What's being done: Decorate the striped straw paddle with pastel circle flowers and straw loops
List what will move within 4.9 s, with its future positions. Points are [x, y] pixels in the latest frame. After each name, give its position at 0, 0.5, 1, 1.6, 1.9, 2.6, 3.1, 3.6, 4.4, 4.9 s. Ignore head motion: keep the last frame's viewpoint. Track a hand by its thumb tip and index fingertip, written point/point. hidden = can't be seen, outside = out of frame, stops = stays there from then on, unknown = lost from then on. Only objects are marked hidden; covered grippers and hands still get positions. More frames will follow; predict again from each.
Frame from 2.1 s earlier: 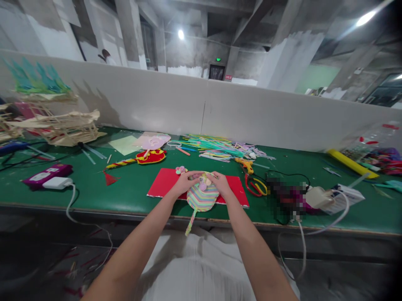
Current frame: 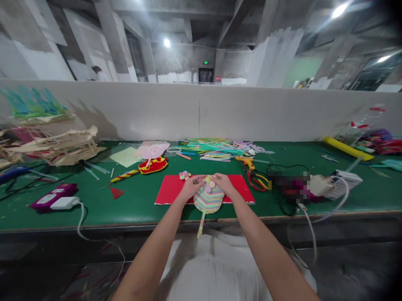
left hand: [204, 183]/[206, 176] [203, 183]/[205, 175] [198, 175]/[195, 168] [202, 181]/[199, 170] [203, 181]/[200, 173] [196, 174]/[198, 174] [198, 175]/[197, 173] [198, 175]/[198, 172] [198, 175]/[194, 169] [198, 175]/[198, 173]

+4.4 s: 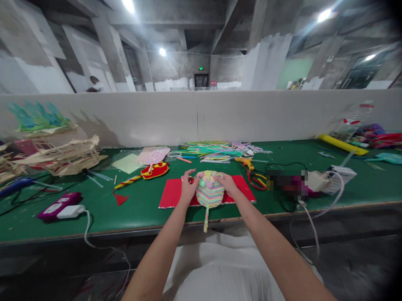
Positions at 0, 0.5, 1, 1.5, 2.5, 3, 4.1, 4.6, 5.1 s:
left hand: [199, 178]/[196, 172] [199, 177]/[200, 176] [199, 178]/[200, 176] [200, 178]/[201, 176] [200, 178]/[202, 177] [199, 177]/[200, 180] [200, 178]/[200, 175] [204, 182]/[203, 178] [206, 184]/[204, 180]

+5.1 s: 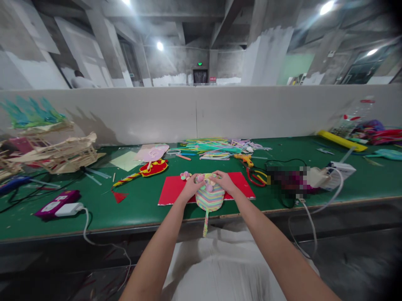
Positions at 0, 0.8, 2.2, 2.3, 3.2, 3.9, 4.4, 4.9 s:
striped straw paddle: [210, 194] [210, 194] [206, 181] [206, 181] [208, 180] [214, 187] stops
large pastel circle flower: [207, 181] [207, 182] [201, 172] [202, 172] [202, 171] [208, 181] stops
left hand: [205, 181]/[204, 177] [206, 183]/[204, 179] [191, 170]/[196, 169] [189, 170]/[196, 169] unknown
right hand: [210, 178]/[211, 177] [210, 179]/[211, 177] [217, 172]/[214, 171] [218, 171]/[214, 171] [218, 172]/[217, 166] [241, 178]/[238, 173] [229, 174]/[225, 174] [219, 172]/[216, 172]

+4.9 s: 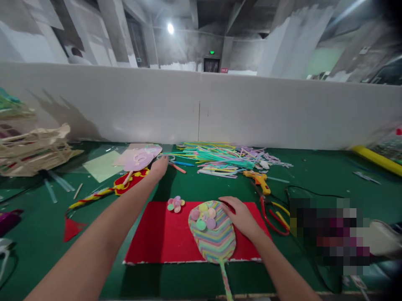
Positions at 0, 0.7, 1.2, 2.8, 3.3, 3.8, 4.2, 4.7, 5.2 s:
striped straw paddle: [212, 232] [212, 232] [212, 232] [212, 232] [210, 243] stops
large pastel circle flower: [203, 217] [203, 217] [203, 217] [203, 217] [202, 232] [204, 248] stops
pale straw loop: [167, 156] [188, 155] [209, 193] [236, 191] [228, 192] [216, 198] [206, 204] stops
left hand: [164, 164]/[168, 161] [185, 162]/[188, 159] [203, 208]/[210, 201] [188, 208]/[191, 209] [189, 210]/[194, 210] [188, 207]/[192, 207] [193, 212]/[199, 209] [192, 214]/[198, 213] [191, 215]/[199, 207]
right hand: [223, 206]/[219, 202] [214, 208]/[215, 201] [215, 208]/[211, 197] [247, 207]/[236, 202] [239, 204]/[231, 202] unknown

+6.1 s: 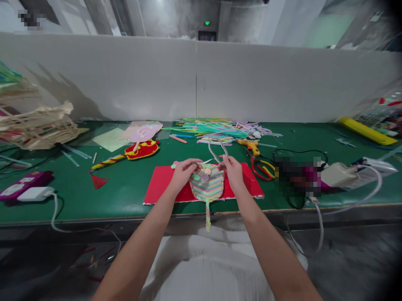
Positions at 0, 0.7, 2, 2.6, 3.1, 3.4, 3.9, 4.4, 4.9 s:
large pastel circle flower: [202, 174] [202, 174] [202, 174] [202, 174] [200, 174] [200, 175] [187, 156] stops
small pastel circle flower: [175, 166] [175, 166] [175, 166] [175, 166] [175, 166] [175, 166] [175, 166] [185, 158] [196, 172]
pale straw loop: [217, 153] [209, 164] [205, 165] [220, 156] [224, 160] stops
short pale pink straw piece: [205, 162] hidden hidden hidden [162, 154] [167, 157] [167, 158] [167, 157] [172, 160]
left hand: [196, 164]/[202, 162] [200, 169]/[201, 168] [203, 169]/[204, 169] [201, 169]/[202, 168] [157, 151]/[163, 153] [163, 155]/[168, 156] [158, 153]/[167, 155] [159, 153]/[169, 155] [166, 154]/[174, 158]
right hand: [225, 156]/[220, 157] [216, 163]/[215, 159] [207, 167]/[207, 168] [221, 158]/[220, 160] [209, 171]/[208, 163] [203, 180]/[197, 172] [186, 154]/[187, 151] [183, 161]/[188, 158] [197, 169]/[201, 166]

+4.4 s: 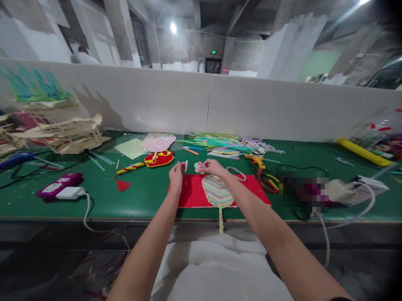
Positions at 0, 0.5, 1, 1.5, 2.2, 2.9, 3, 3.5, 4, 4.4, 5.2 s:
striped straw paddle: [218, 191] [218, 191] [218, 191] [218, 188] [221, 171] [215, 152] [215, 152] [218, 152] [213, 152] stops
small pastel circle flower: [202, 168] [211, 180] [212, 179] [210, 177] [212, 159] [207, 144] [206, 144] [210, 142] [213, 125] stops
short pale pink straw piece: [186, 166] [190, 169] [199, 174] [199, 169] [203, 151] [197, 136] [196, 136] [199, 134] [203, 119] stops
left hand: [180, 162]/[187, 164] [186, 163]/[191, 167] [198, 170]/[198, 175] [204, 171]/[200, 169] [214, 161]/[203, 150] [208, 145]/[197, 135] [208, 144]/[197, 135] [210, 142]/[199, 130] [211, 122]/[203, 117] [212, 123]/[204, 119] [212, 125]/[206, 121]
right hand: [199, 170]/[203, 168] [211, 178]/[214, 176] [231, 179]/[233, 181] [232, 175]/[234, 177] [242, 159]/[238, 158] [214, 169]/[215, 163] [214, 168]/[215, 162] [218, 168]/[219, 160] stops

